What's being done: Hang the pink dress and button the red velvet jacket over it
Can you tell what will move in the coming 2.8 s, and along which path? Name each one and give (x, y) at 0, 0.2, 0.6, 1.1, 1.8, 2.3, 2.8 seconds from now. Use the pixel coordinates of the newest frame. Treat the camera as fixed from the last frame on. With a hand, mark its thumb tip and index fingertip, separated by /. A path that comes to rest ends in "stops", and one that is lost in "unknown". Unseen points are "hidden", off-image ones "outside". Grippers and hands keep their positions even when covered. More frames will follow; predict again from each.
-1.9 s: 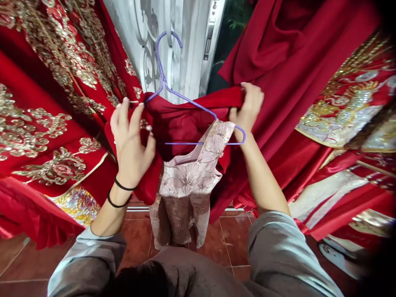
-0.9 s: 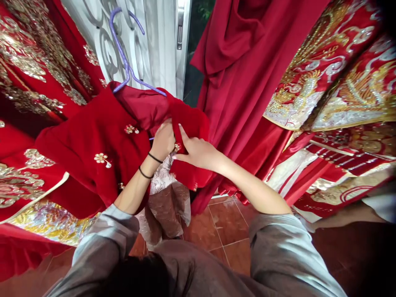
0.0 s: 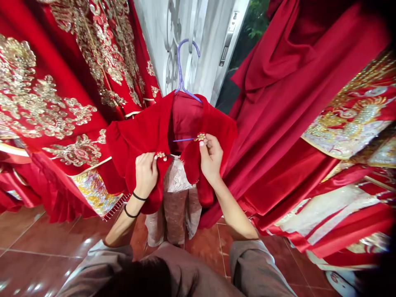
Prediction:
red velvet jacket: (167, 144) (171, 139) (172, 142) (173, 140) (174, 146) (178, 150) (185, 152)
left hand: (154, 154)/(158, 157) (164, 163)/(158, 154) (159, 152)/(161, 154) (175, 164)/(166, 150) (170, 145)/(169, 139) (187, 127)/(185, 127) (185, 128)/(186, 130)
right hand: (202, 143)/(198, 138) (184, 153)/(197, 137) (209, 150)/(210, 138) (183, 160)/(198, 144) (205, 157)/(205, 153) (186, 171)/(198, 157) (165, 164)/(164, 157)

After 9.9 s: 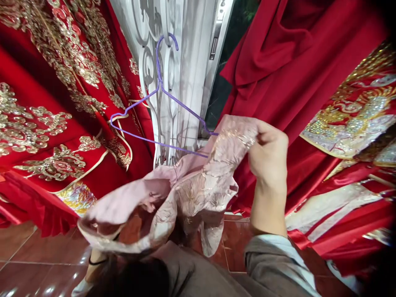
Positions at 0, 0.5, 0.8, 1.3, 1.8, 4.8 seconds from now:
pink floral dress: (189, 194) (172, 195) (162, 185) (154, 180) (160, 178) (123, 150)
left hand: (139, 178)/(143, 180) (110, 191)/(106, 186) (91, 159)/(81, 158) (83, 144)/(79, 139) (76, 107)/(86, 110) (131, 178)/(141, 174)
right hand: (230, 136)/(232, 121) (217, 138)/(223, 136) (219, 127)/(226, 127) (220, 124)/(224, 123) (213, 128)/(213, 126) unknown

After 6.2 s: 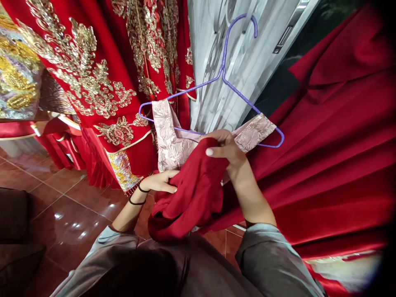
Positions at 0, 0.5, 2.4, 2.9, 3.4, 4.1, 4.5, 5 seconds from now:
red velvet jacket: (189, 194) (201, 163) (108, 176) (116, 171) (127, 159) (165, 140) (165, 146) (160, 147)
purple hanger: (220, 92) (220, 92) (220, 92) (220, 92) (220, 92) (221, 84) (220, 90) (218, 93)
left hand: (180, 190)/(188, 180) (163, 159)/(164, 151) (67, 141)/(64, 139) (78, 134)/(83, 131) (113, 129)/(118, 126) (193, 144)/(191, 136) (138, 123)/(143, 126) (158, 109)/(155, 102)
right hand: (205, 152)/(200, 150) (244, 115)/(240, 117) (120, 145)/(119, 141) (131, 128)/(140, 128) (135, 98)/(139, 103) (178, 93)/(177, 93) (177, 95)/(176, 95) (184, 90)/(179, 92)

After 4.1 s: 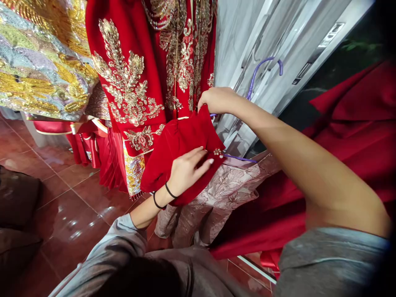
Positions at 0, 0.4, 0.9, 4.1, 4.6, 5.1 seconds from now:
red velvet jacket: (183, 153) (181, 158) (177, 158) (199, 153) (199, 156) (196, 152)
left hand: (211, 162)/(209, 153) (161, 134)/(164, 137) (182, 125)/(180, 118) (207, 129)/(195, 126) (206, 130)/(194, 127) (278, 161)/(262, 158)

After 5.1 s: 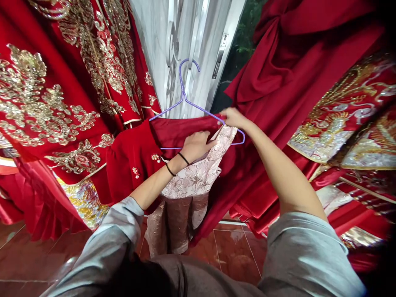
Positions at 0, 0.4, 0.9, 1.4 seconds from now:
pink floral dress: (184, 183) (179, 188) (170, 207) (168, 206)
red velvet jacket: (155, 153) (162, 151) (165, 151) (173, 152)
purple hanger: (184, 109) (184, 109) (183, 102) (181, 101)
left hand: (216, 140)/(207, 141) (206, 141)/(201, 145) (198, 141)/(202, 143) (163, 164)/(145, 156)
right hand: (218, 118)/(217, 117) (243, 118)/(238, 112) (199, 178)/(199, 170) (192, 183)/(194, 179)

